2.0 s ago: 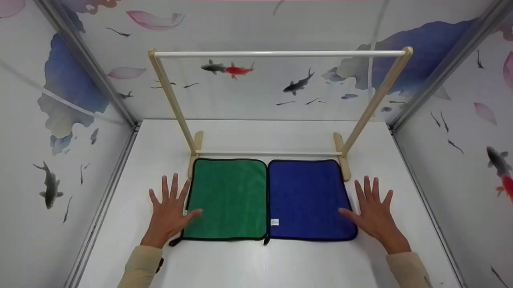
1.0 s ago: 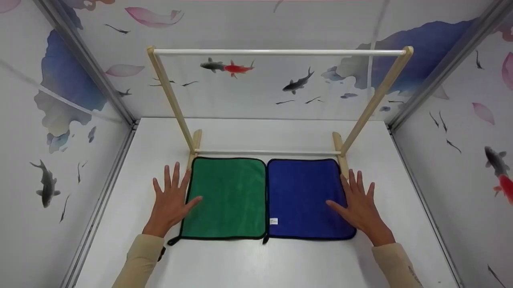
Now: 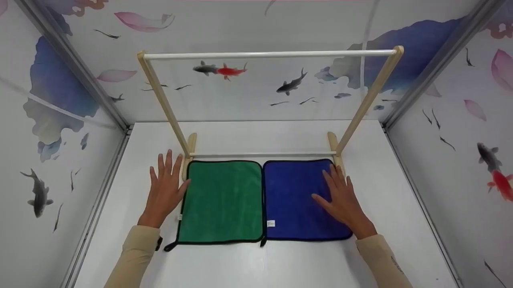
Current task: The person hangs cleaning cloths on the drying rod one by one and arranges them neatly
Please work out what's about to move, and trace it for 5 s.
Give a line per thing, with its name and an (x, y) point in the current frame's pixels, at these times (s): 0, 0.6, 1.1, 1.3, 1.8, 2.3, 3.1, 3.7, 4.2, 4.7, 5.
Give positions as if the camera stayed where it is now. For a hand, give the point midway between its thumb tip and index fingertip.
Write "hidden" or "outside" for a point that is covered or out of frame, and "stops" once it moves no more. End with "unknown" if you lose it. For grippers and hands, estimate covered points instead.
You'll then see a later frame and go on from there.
left hand: (191, 169) (187, 157) (183, 143) (181, 136) (177, 123) (173, 101) stops
right hand: (322, 184) (310, 182) (302, 181) (297, 181) (282, 183) (271, 185) (259, 187) (250, 191) (247, 192) stops

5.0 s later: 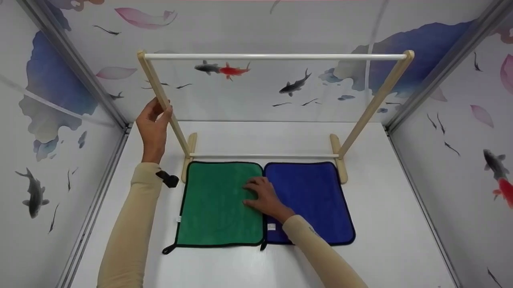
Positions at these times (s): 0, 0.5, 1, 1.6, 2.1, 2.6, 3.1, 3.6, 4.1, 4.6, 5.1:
green cleaning cloth with black trim: (222, 203) (223, 204) (222, 202) (228, 193) (243, 188) (242, 161) (243, 153) (241, 142) (237, 132) (234, 125) (233, 113)
right hand: (247, 195) (247, 197) (246, 188) (247, 173) (247, 155) (249, 130) (250, 115) (248, 104) (245, 91) (243, 81) (241, 68)

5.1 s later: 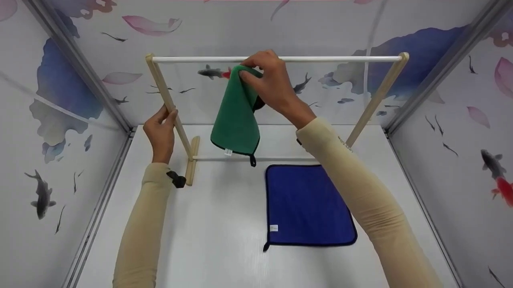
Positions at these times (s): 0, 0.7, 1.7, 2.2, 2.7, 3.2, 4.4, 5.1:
green cleaning cloth with black trim: (236, 114) (238, 98) (229, 81) (220, 72) (223, 64) (226, 56) (227, 75) (228, 71)
right hand: (244, 71) (243, 49) (240, 23) (237, 7) unknown

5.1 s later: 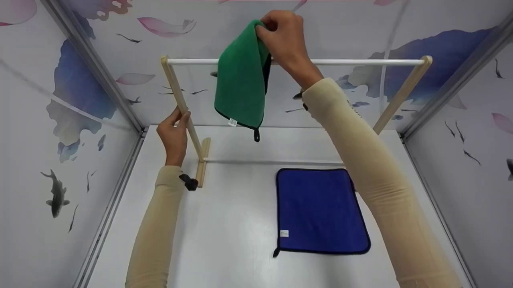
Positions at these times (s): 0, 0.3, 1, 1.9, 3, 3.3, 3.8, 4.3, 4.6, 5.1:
green cleaning cloth with black trim: (242, 74) (240, 66) (236, 61) (239, 76) stops
left hand: (190, 110) (190, 110) (191, 110) (190, 110) (191, 109) (190, 109) (193, 110) (188, 112) (195, 113) (225, 118)
right hand: (261, 28) (261, 13) (258, 3) (264, 47) stops

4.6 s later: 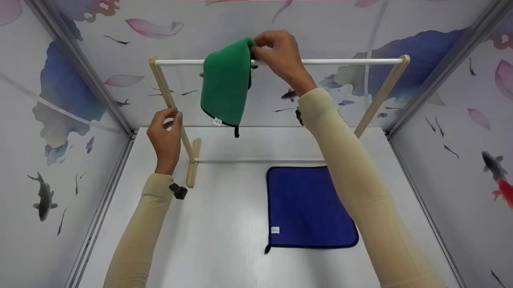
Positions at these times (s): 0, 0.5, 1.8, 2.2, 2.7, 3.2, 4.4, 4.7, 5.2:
green cleaning cloth with black trim: (227, 76) (226, 76) (222, 78) (211, 73) (200, 65) (200, 53) (203, 51) (204, 59) (205, 60)
left hand: (185, 113) (214, 118) (202, 100) (182, 81) (163, 63) (158, 49) stops
right hand: (254, 50) (254, 49) (255, 50) (257, 50) (258, 48) (261, 41) (263, 29) (262, 45) (271, 64)

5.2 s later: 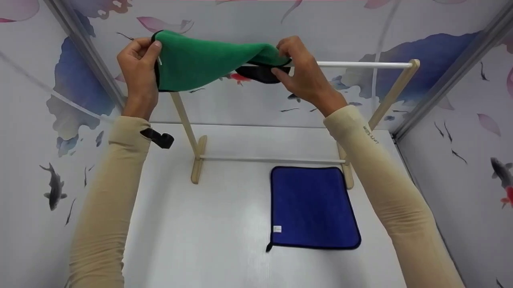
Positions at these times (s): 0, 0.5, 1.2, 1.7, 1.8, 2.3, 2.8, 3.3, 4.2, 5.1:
green cleaning cloth with black trim: (213, 59) (212, 61) (223, 54) (228, 52) (227, 52) (223, 61) (220, 65) (220, 67) (223, 65) (231, 60)
left hand: (165, 45) (165, 47) (164, 45) (165, 44) (165, 44) (169, 48) (170, 51) (171, 53) (170, 56) (166, 49)
right hand: (278, 64) (278, 64) (302, 44) (313, 38) (312, 36) (300, 46) (285, 54) (280, 59) (285, 62) (304, 50)

